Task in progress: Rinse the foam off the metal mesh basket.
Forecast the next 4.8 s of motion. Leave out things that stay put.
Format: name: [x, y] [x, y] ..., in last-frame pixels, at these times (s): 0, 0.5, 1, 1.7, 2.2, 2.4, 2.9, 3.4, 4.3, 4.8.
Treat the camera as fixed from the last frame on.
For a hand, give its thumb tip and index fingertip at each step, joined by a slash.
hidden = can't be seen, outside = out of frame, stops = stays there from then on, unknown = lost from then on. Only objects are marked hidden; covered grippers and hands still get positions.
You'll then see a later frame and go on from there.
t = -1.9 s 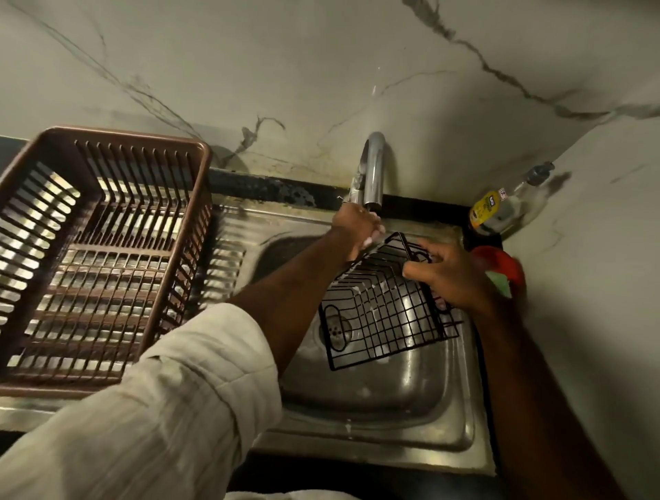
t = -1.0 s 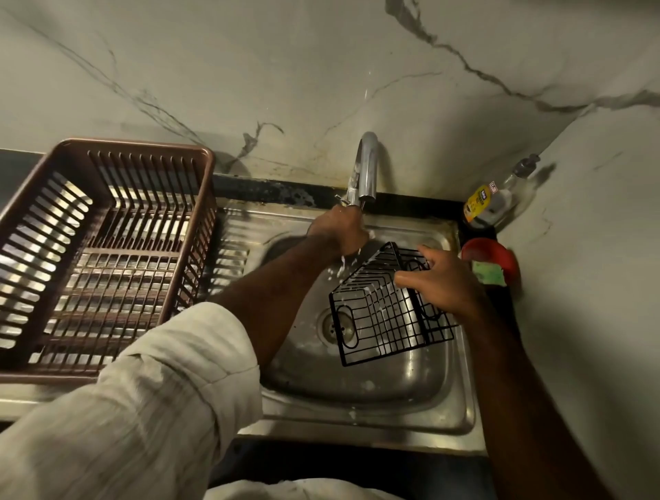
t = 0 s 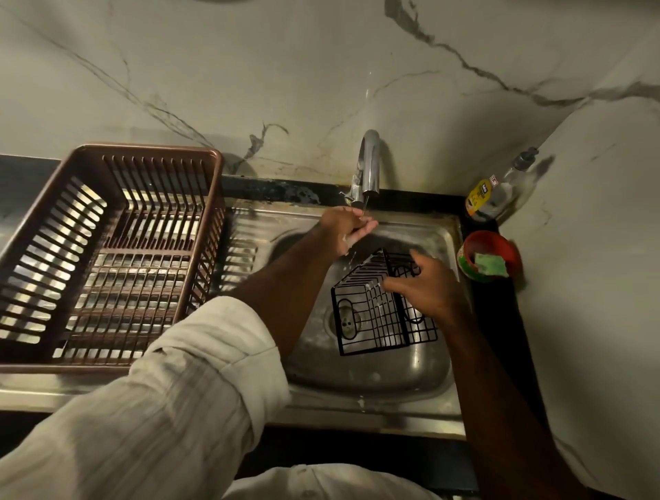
black wire mesh basket: [383, 304] [388, 304] [389, 302] [382, 299] [361, 300] [352, 291] [338, 278] [341, 274] [332, 272] [336, 270]
left hand: [366, 222]/[366, 215] [362, 177]/[375, 191] [383, 184]/[389, 188] [382, 217]/[388, 220] [371, 265]/[365, 277] [363, 261]/[360, 270] [325, 237]/[322, 261] [326, 228]/[311, 252] [325, 225]/[308, 252] [305, 216]/[309, 235]
right hand: [377, 282]/[412, 248] [387, 283]/[421, 248] [388, 282]/[422, 248] [385, 278]/[418, 250] [362, 259]/[393, 266] [353, 248]/[368, 269] [359, 232]/[368, 250] [352, 211]/[348, 225] [336, 209]/[332, 219] [345, 203]/[338, 209]

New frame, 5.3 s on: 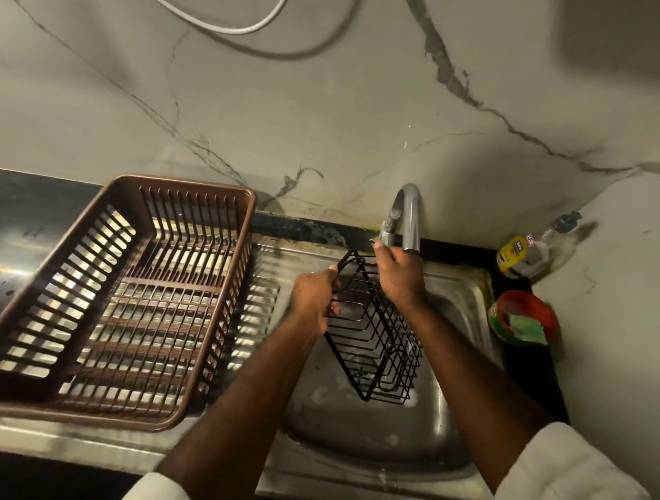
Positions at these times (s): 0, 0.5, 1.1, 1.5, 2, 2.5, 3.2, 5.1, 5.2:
black wire mesh basket: [371, 328] [376, 336] [371, 330] [384, 322] [394, 319] [387, 334] [372, 344] [378, 356] [376, 349]
left hand: [334, 267]/[342, 276] [387, 298]/[339, 257] [371, 302]/[344, 252] [382, 311]/[353, 253] [395, 358]/[387, 287] [374, 354]/[355, 276] [334, 320]/[324, 315] [337, 308]/[338, 319] [346, 300]/[353, 317]
right hand: [377, 242]/[375, 267] [394, 249]/[390, 262] [396, 249]/[397, 263] [421, 249]/[394, 283] [413, 303]/[403, 308] [404, 302]/[398, 294] [389, 268]/[384, 273] [380, 286]/[384, 294] [386, 282]/[382, 283]

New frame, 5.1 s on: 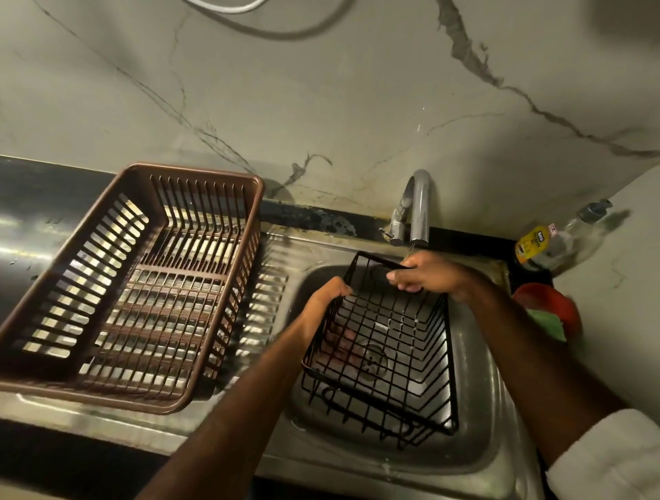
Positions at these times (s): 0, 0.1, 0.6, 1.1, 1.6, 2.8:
black wire mesh basket: [384, 348] [382, 342] [369, 319] [361, 279] [362, 267] [353, 256]
left hand: [342, 299]/[343, 310] [351, 291]/[357, 308] [358, 280]/[330, 264] [358, 261]/[308, 224] [344, 245]/[305, 217] [331, 249]/[291, 222]
right hand: [388, 277]/[393, 285] [394, 273]/[390, 274] [388, 281]/[379, 274] [394, 280]/[376, 262] [386, 235]/[367, 238] [384, 267]/[375, 257]

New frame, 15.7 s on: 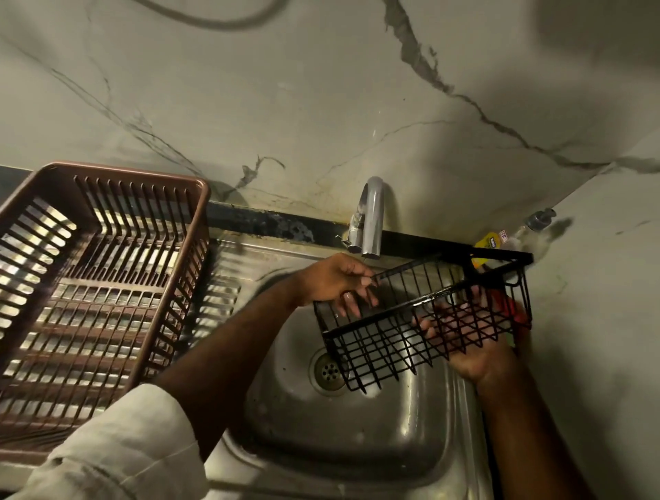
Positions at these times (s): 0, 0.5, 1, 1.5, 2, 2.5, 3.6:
black wire mesh basket: [425, 314] [389, 323] hidden hidden hidden hidden [354, 350]
left hand: [368, 280]/[377, 287] [357, 276]/[359, 287] unknown
right hand: [468, 285]/[427, 312] [432, 308]/[410, 308] unknown

